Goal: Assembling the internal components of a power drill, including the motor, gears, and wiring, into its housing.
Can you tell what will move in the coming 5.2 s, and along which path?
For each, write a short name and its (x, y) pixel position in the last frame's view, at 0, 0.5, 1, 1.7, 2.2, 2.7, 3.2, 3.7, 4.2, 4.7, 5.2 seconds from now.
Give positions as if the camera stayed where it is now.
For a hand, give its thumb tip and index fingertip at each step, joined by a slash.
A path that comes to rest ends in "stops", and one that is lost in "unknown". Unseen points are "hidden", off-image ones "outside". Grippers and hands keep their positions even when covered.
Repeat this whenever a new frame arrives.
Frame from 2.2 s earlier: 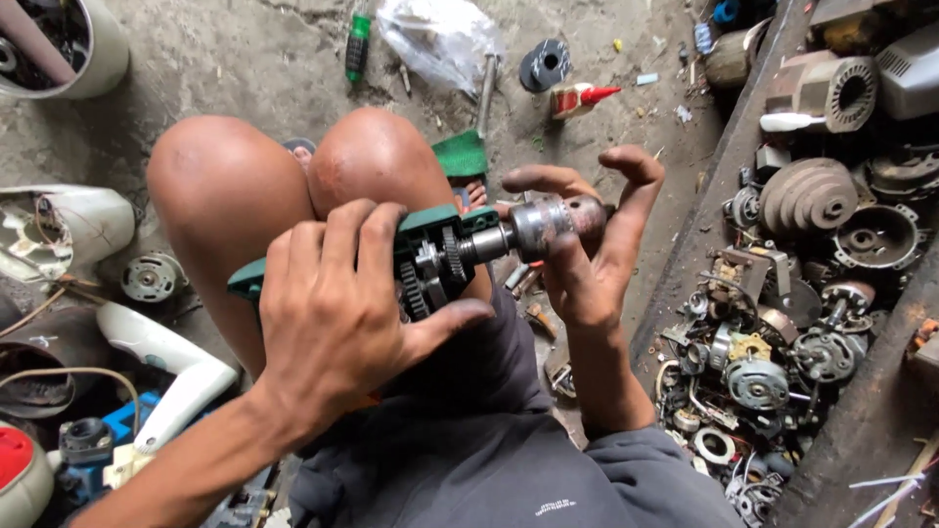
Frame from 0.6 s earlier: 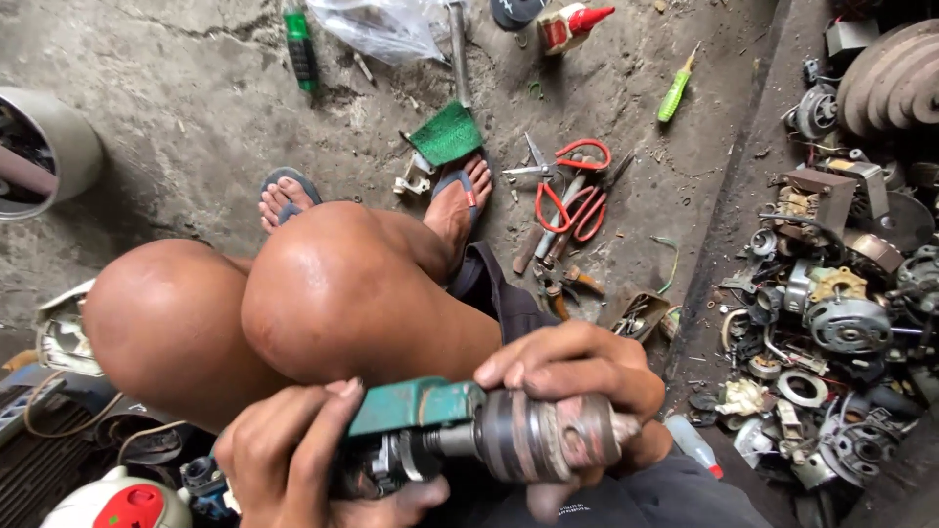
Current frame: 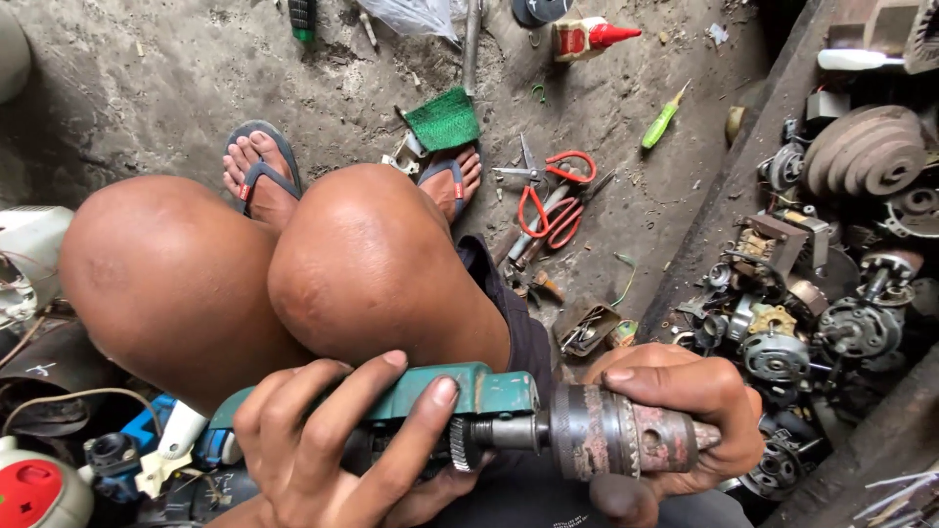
green power drill with open housing: (440, 425) (408, 438) (386, 441) outside outside (425, 517) outside outside outside outside (387, 522)
left hand: (474, 448)/(447, 383) (441, 460)/(419, 386) (425, 450)/(396, 384) outside/(392, 406) outside/(321, 448) (441, 518)/(369, 448) outside/(357, 463) outside/(357, 445) (436, 508)/(369, 459) (428, 511)/(358, 462) (400, 502)/(330, 466)
right hand: (612, 494)/(640, 385) (577, 494)/(619, 416) outside/(572, 374) outside outside/(649, 514) unknown

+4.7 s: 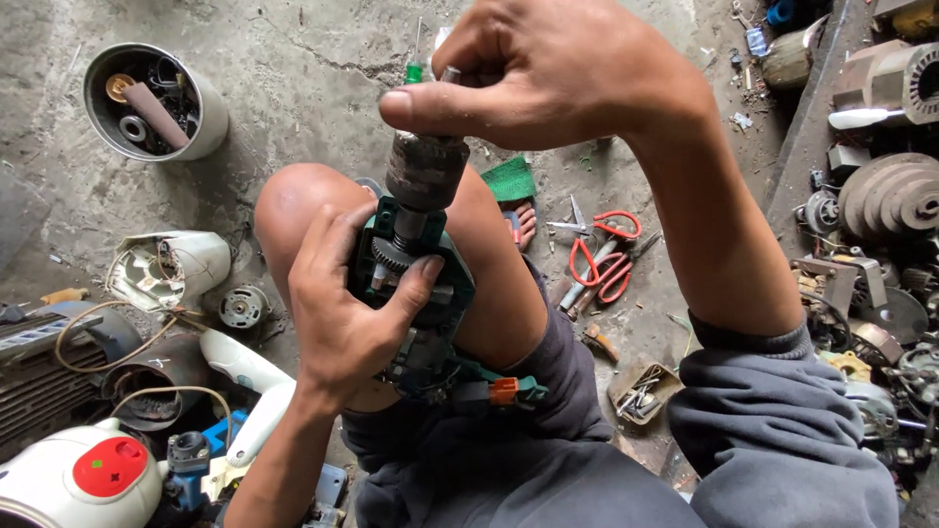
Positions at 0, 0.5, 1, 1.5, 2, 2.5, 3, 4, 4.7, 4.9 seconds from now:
green power drill with open housing: (414, 279) (402, 286) (398, 327) (376, 267) (391, 299) (350, 273) (332, 280) (314, 281) (332, 274) (357, 263)
orange trigger switch: (496, 392) (491, 391) (515, 427) (581, 378) (544, 395) (477, 321) (465, 332) (437, 335) (443, 327) (449, 283)
left hand: (432, 264)/(392, 208) (413, 262)/(373, 219) (385, 273)/(374, 226) (181, 87)/(342, 80) (294, 170)/(357, 154) (268, 164)/(309, 149) (253, 177)/(302, 147) (239, 192)/(275, 155) (265, 203)/(322, 155) (300, 190)/(337, 151)
right hand: (398, 107)/(484, 135) (524, 451)/(496, 314) (539, 439)/(499, 397) (576, 404)/(534, 340) (457, 267)/(389, 158) (367, 259)/(334, 140) (349, 265)/(307, 150) (364, 271)/(295, 172) (376, 258)/(326, 176) (358, 229)/(348, 159)

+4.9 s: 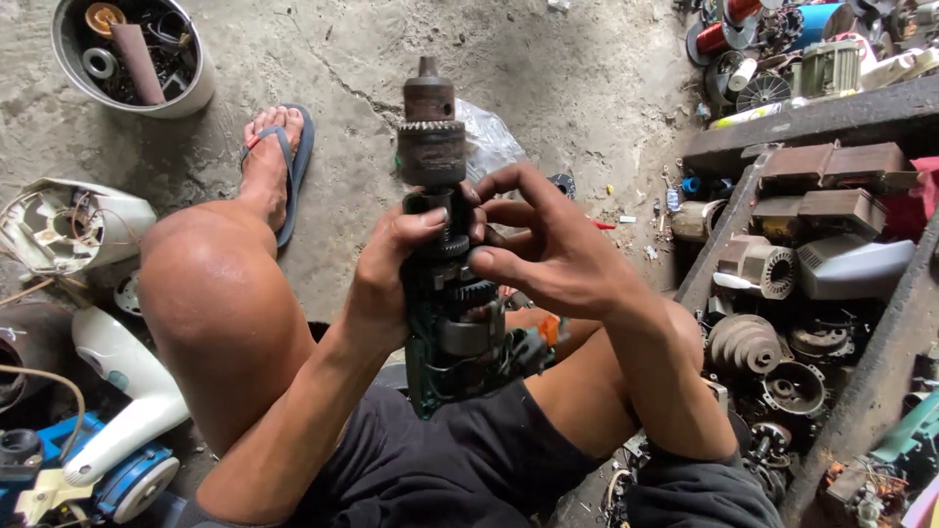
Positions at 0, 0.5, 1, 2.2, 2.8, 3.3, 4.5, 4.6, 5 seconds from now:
green power drill with open housing: (458, 293) (470, 287) (606, 101) (785, 227) (680, 230) (686, 190) (665, 183) (661, 181) (625, 223)
orange trigger switch: (546, 331) (567, 326) (802, 125) outside (868, 151) (826, 102) hidden hidden (704, 350)
left hand: (433, 216)/(473, 196) (446, 206)/(477, 189) outside (673, 137)/(805, 143) (652, 165)/(700, 168) (613, 127)/(643, 139) (596, 58)/(638, 94) (599, 72)/(647, 101) (646, 154)/(605, 155)
right hand: (479, 265)/(476, 204) (479, 242)/(475, 191) (907, 179)/outside outside/(901, 221) (854, 191)/(771, 182) (834, 239)/(839, 201) (687, 209)/(718, 176) (679, 203)/(713, 180) (703, 231)/(695, 201)

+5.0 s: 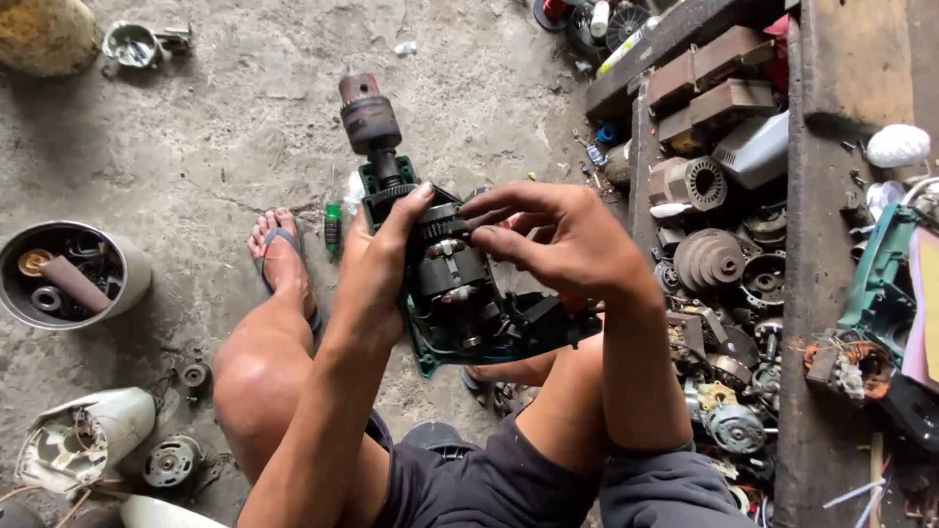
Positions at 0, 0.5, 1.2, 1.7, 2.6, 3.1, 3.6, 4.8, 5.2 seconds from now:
green power drill with open housing: (437, 249) (439, 271) (434, 275) (432, 269) (360, 236) (337, 226) (324, 230) (372, 246) (373, 249)
orange trigger switch: (569, 308) (544, 340) (546, 348) (543, 340) (526, 249) (513, 185) (479, 169) (536, 249) (534, 236)
left hand: (425, 188)/(412, 197) (372, 168)/(435, 191) (375, 170)/(428, 193) (367, 170)/(426, 190) (243, 181)/(307, 181) (203, 204)/(258, 192) (166, 219)/(242, 181) (254, 171)/(313, 174) (256, 171)/(315, 177)
right hand: (479, 232)/(468, 210) (451, 272)/(442, 197) (466, 270)/(443, 197) (460, 271)/(436, 193) (447, 351)/(450, 284) (497, 278)/(507, 274) (488, 268)/(485, 240) (462, 335)/(452, 292) (462, 325)/(454, 304)

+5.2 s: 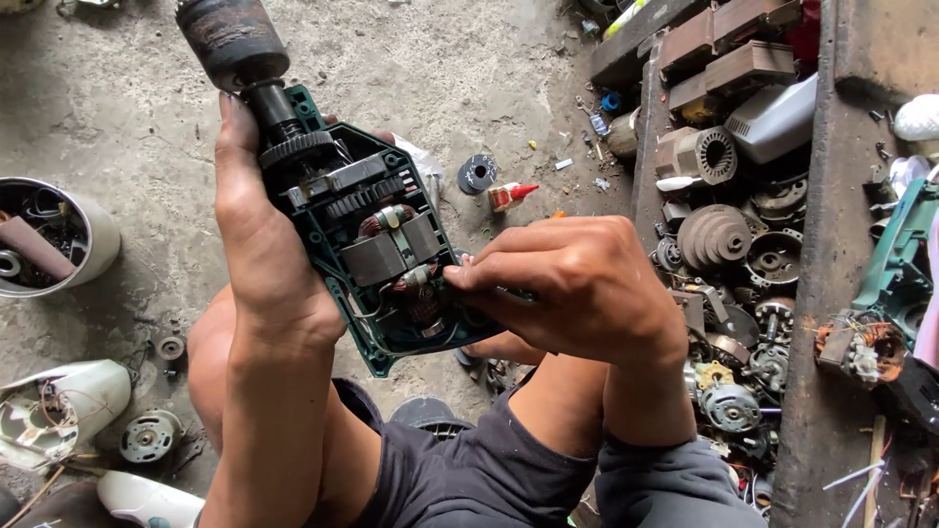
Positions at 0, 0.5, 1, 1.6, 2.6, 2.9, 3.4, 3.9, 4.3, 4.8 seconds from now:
green power drill with open housing: (367, 208) (366, 204) (334, 203) (350, 210) (369, 277) (398, 272) (350, 264) (360, 263) (359, 244) (340, 225)
orange trigger switch: (552, 198) (552, 177) (552, 155) hidden hidden hidden hidden hidden hidden hidden
left hand: (224, 108)/(297, 120) (207, 113)/(305, 114) (122, 191)/(209, 121) (138, 208)/(220, 129) (264, 142)/(348, 156) (317, 151)/(380, 157) (250, 142)/(328, 137) (242, 144)/(337, 155) (227, 147)/(328, 140) (166, 166)/(268, 155)
right hand: (466, 298)/(458, 275) (459, 334)/(446, 267) (484, 246)/(473, 216) (480, 222)/(473, 161) (501, 211)/(477, 137) (434, 251)/(405, 155) (412, 355)/(377, 218) (431, 324)/(422, 158) (366, 338)/(361, 186) (419, 348)/(436, 331)

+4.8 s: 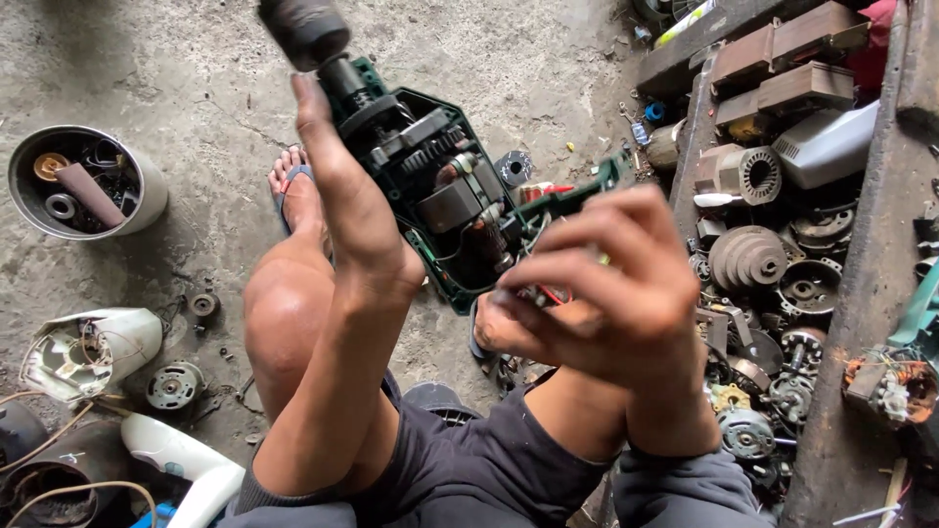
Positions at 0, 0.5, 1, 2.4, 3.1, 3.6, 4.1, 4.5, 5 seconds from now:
green power drill with open housing: (433, 169) (430, 138) (456, 160) (480, 245) (504, 242) (499, 237) stops
left hand: (301, 92)/(376, 98) (407, 117)/(364, 82) (367, 104)/(383, 89) (369, 270)/(362, 290) (528, 293)/(540, 277) (527, 286)/(532, 272) (521, 267)/(532, 264) (524, 278)/(532, 269) (529, 271)/(533, 265)
right hand: (490, 292)/(512, 274) (501, 265)/(518, 241) (558, 280)/(583, 262) (574, 275)/(598, 272) (550, 292)/(561, 288) (543, 294)/(557, 287) (551, 281)/(562, 275) stops

